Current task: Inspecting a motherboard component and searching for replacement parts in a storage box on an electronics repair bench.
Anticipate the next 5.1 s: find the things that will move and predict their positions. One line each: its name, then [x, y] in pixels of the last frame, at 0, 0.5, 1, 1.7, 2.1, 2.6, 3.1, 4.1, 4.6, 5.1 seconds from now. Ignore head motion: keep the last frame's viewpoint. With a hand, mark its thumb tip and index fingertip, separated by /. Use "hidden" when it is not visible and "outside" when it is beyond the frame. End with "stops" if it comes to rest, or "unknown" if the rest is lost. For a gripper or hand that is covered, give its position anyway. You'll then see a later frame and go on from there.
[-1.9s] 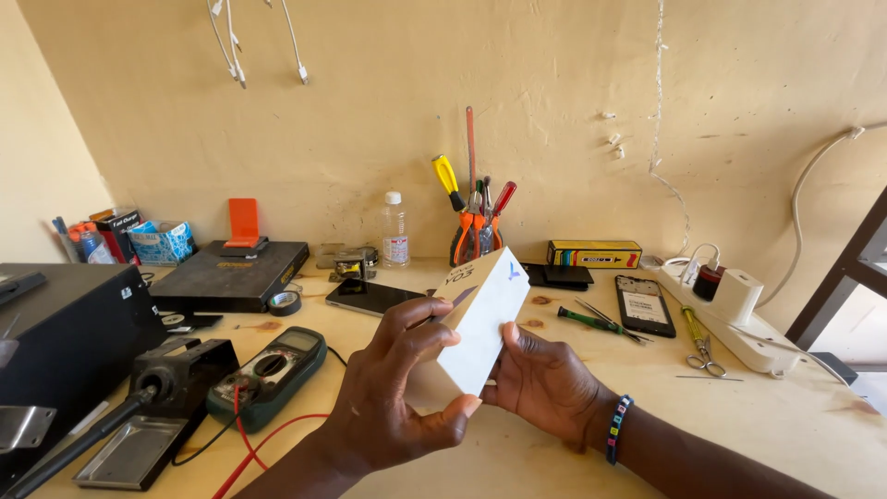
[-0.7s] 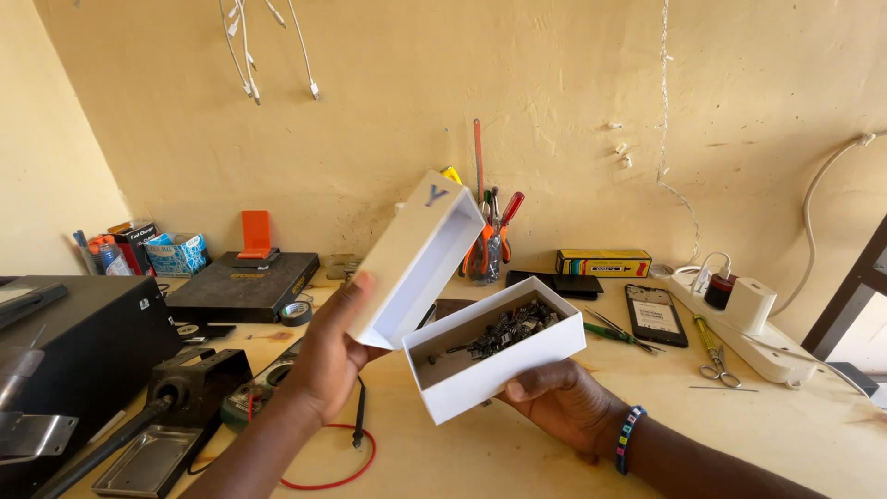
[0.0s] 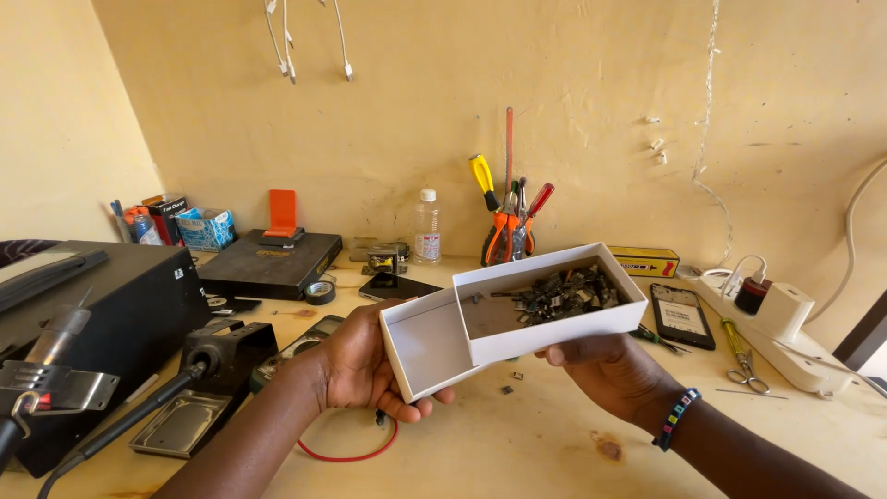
white Vivo Y03 box lid: [432, 344] [447, 386] [432, 366] [443, 352] [445, 353] [446, 371] [419, 375] [480, 292] [492, 303] [483, 295]
white box tray of spare parts: [549, 304] [509, 330] [452, 318] [450, 305] [450, 313] [456, 326] [478, 340] [511, 344] [515, 361] [514, 349]
left hand: [417, 306]/[458, 365] [425, 324]/[447, 381] [399, 315]/[407, 298] [402, 305]/[406, 287] [404, 311]/[408, 295] [412, 318]/[419, 302] [442, 317]/[437, 303] [464, 322]/[435, 272] [470, 333]/[454, 286] [455, 312]/[461, 283]
right hand: [551, 361]/[542, 327] [530, 377]/[507, 303] [522, 367]/[514, 306] [522, 385]/[519, 379] [515, 390]/[512, 387] [511, 303]/[500, 297] [526, 387]/[521, 281] [570, 354]/[544, 298] [587, 376]/[525, 303] [589, 369]/[542, 285]

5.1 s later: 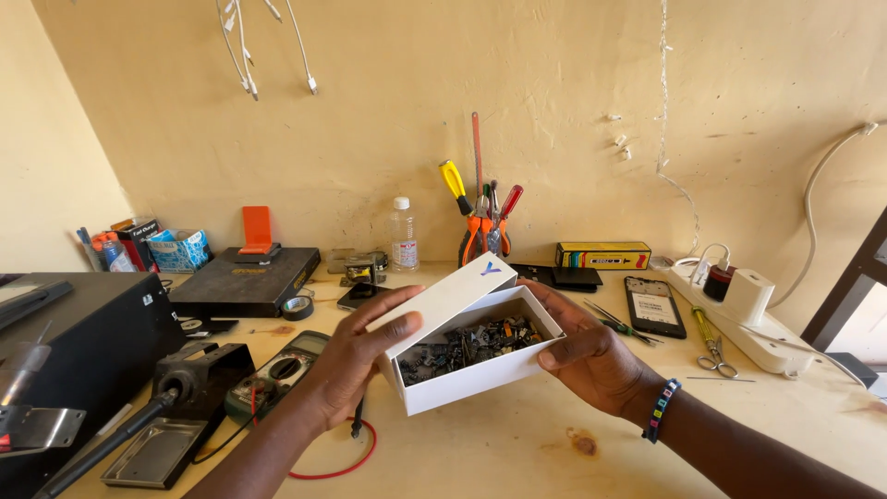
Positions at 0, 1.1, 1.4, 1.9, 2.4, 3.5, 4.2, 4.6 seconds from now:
white Vivo Y03 box lid: [443, 301] [473, 325] [477, 338] [482, 327] [222, 249] [249, 267] stops
white box tray of spare parts: [478, 351] [480, 370] [477, 378] [481, 367] hidden hidden hidden hidden
small green circuit board: [474, 349] [474, 349] [474, 349] [474, 349] [474, 349] [474, 349] [482, 335] [488, 338]
left hand: [416, 319]/[424, 289] [442, 373]/[450, 319] [438, 383]/[452, 331] [420, 319]/[436, 325] [224, 245]/[215, 280] [426, 332]/[429, 347] [482, 351]/[472, 323] [489, 366]/[470, 333]
right hand: [548, 365]/[505, 286] [536, 342]/[500, 300] [539, 350]/[503, 298] [530, 334]/[511, 291] [502, 366]/[484, 363] [524, 331]/[534, 354] [526, 350]/[522, 352] [516, 343]/[505, 344]

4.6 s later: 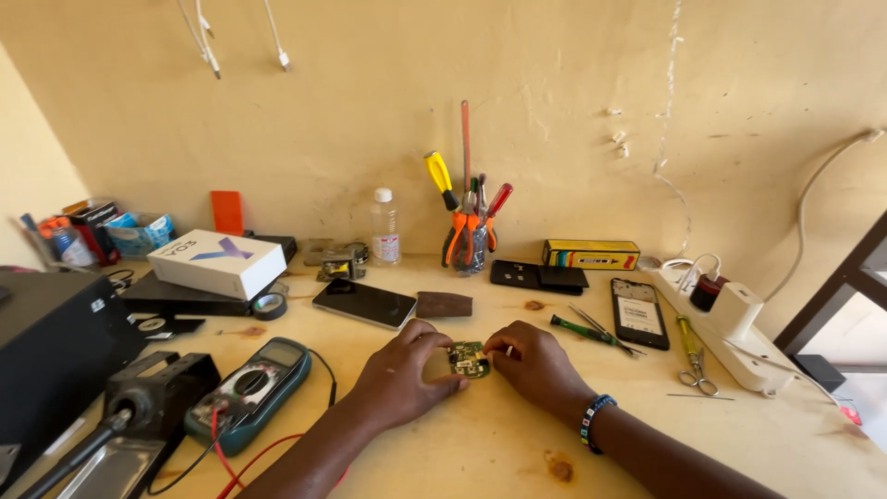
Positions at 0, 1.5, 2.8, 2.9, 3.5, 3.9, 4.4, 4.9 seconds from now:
small green circuit board: [467, 359] [460, 350] [455, 361] [452, 362] [439, 360] stops
left hand: [467, 381]/[449, 342] [451, 365]/[457, 322] [443, 374]/[455, 330] [439, 375]/[456, 332] [437, 375]/[452, 337] [438, 376]/[450, 338] [441, 381]/[448, 341] [442, 381]/[448, 341]
right hand: [496, 354]/[485, 355] [498, 362]/[481, 333] [485, 364]/[474, 364] [465, 365]/[463, 371] [451, 365]/[454, 363] [450, 368]/[451, 366] [455, 358]/[455, 365] [455, 363]/[461, 371]

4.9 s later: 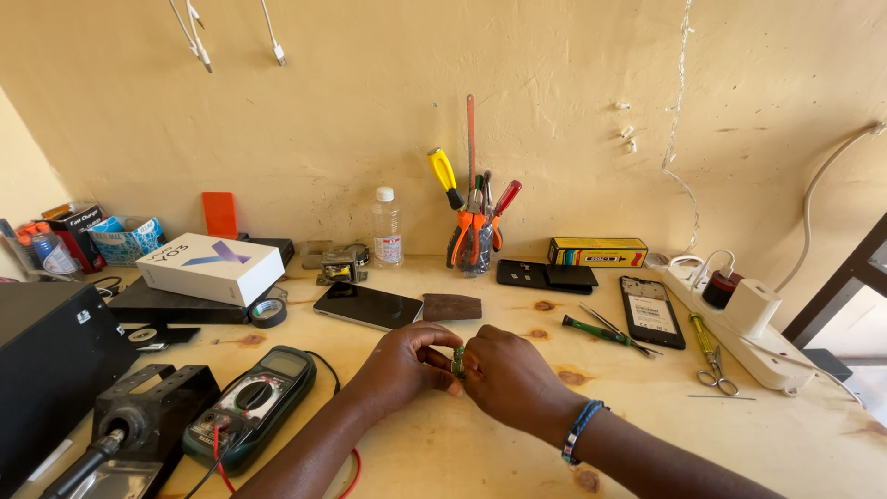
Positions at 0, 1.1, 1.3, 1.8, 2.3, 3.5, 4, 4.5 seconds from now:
left hand: [461, 390]/[464, 346] [466, 390]/[465, 346] [468, 393]/[466, 348] [467, 393]/[471, 352] [473, 395]/[470, 352] stops
right hand: [473, 369]/[478, 377] [487, 363]/[475, 376] [485, 372]/[484, 380] [477, 374]/[478, 373] [478, 374]/[478, 377] [492, 364]/[485, 377] [485, 363]/[493, 380] [478, 367]/[487, 373]

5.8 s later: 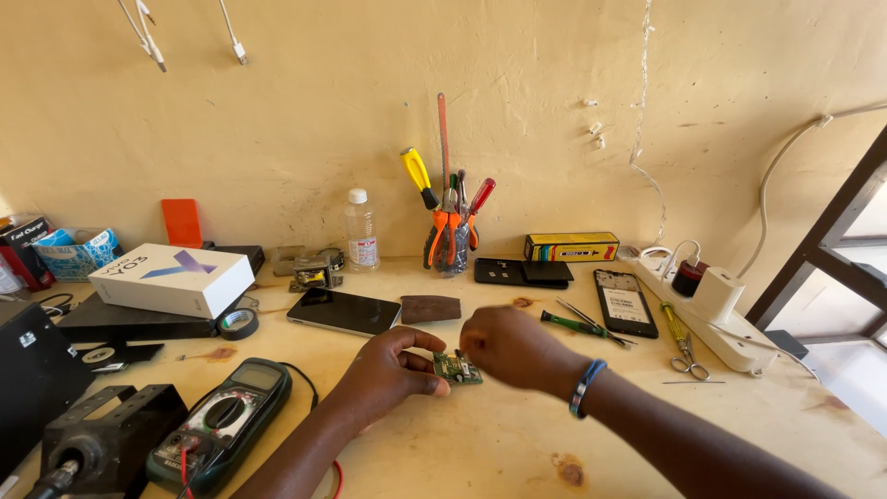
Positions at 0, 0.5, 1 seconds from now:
right hand: [476, 344]/[475, 357] [513, 259]/[501, 262] [498, 364]/[497, 365]

